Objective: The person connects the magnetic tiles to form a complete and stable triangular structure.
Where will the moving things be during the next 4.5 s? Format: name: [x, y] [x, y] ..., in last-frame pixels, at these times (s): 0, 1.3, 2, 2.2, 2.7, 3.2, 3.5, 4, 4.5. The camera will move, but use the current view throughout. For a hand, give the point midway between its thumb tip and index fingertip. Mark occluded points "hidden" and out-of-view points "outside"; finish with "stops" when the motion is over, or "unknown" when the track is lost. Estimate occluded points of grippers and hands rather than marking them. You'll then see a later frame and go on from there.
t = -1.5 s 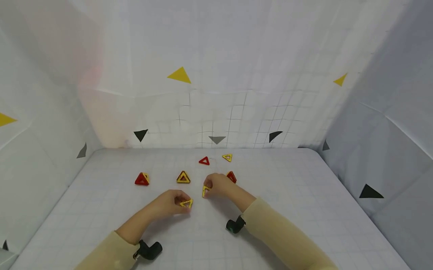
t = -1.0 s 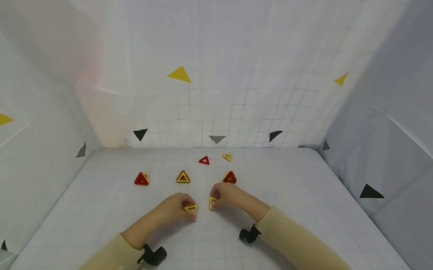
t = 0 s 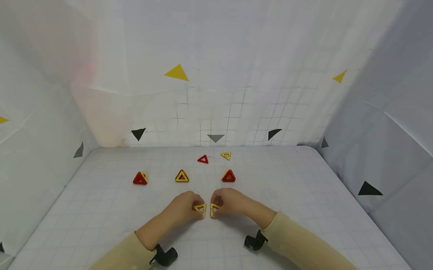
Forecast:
right hand: [217, 211] [217, 211] [220, 209] [221, 205] [234, 174] [235, 159] [234, 157] [231, 156] [230, 158]

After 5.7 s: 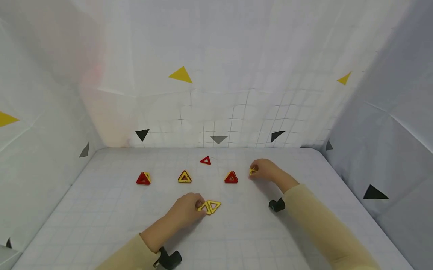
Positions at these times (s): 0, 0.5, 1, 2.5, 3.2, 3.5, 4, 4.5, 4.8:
yellow and red triangular magnetic tile: [205, 208] [205, 207] [206, 207] [209, 207] [209, 206] [209, 206] [210, 205] [211, 203] [212, 201]
yellow and red triangular magnetic tile: [252, 171] [253, 186] [244, 194] [224, 203] [223, 204] [223, 204] [223, 203] [221, 201] [220, 201]
left hand: [210, 210] [210, 209] [210, 209] [213, 210] [213, 208] [213, 209] [214, 206] [216, 204] [217, 203]
right hand: [255, 174] [255, 190] [247, 198] [226, 207] [227, 207] [227, 207] [227, 206] [226, 204] [224, 202]

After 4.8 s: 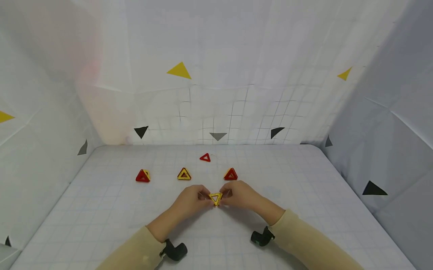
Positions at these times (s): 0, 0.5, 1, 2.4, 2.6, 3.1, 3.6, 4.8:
yellow and red triangular magnetic tile: [212, 199] [212, 200] [212, 199] [210, 203] [209, 204] [206, 207] [201, 210] [198, 213]
yellow and red triangular magnetic tile: [219, 198] [218, 199] [216, 199] hidden hidden [209, 206] [204, 208] [201, 211]
left hand: [216, 200] [216, 200] [217, 200] [215, 201] [215, 201] [213, 205] [208, 208] [205, 210]
right hand: [224, 200] [223, 201] [222, 201] [226, 187] [224, 181] [217, 163] [210, 157] [209, 159]

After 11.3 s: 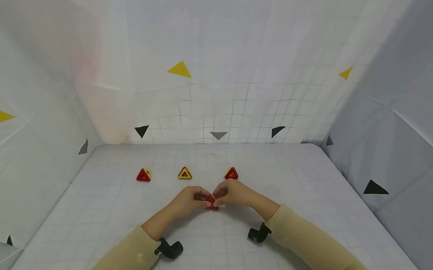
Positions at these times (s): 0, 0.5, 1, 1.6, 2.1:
yellow and red triangular magnetic tile: [211, 203] [211, 203] [212, 203] [213, 204] [228, 201]
red triangular magnetic tile: [216, 200] [216, 200] [217, 201] [217, 202] [232, 200]
left hand: [215, 201] [216, 201] [216, 201] [209, 197] [195, 194]
right hand: [218, 202] [218, 201] [220, 200] [217, 199] [232, 198]

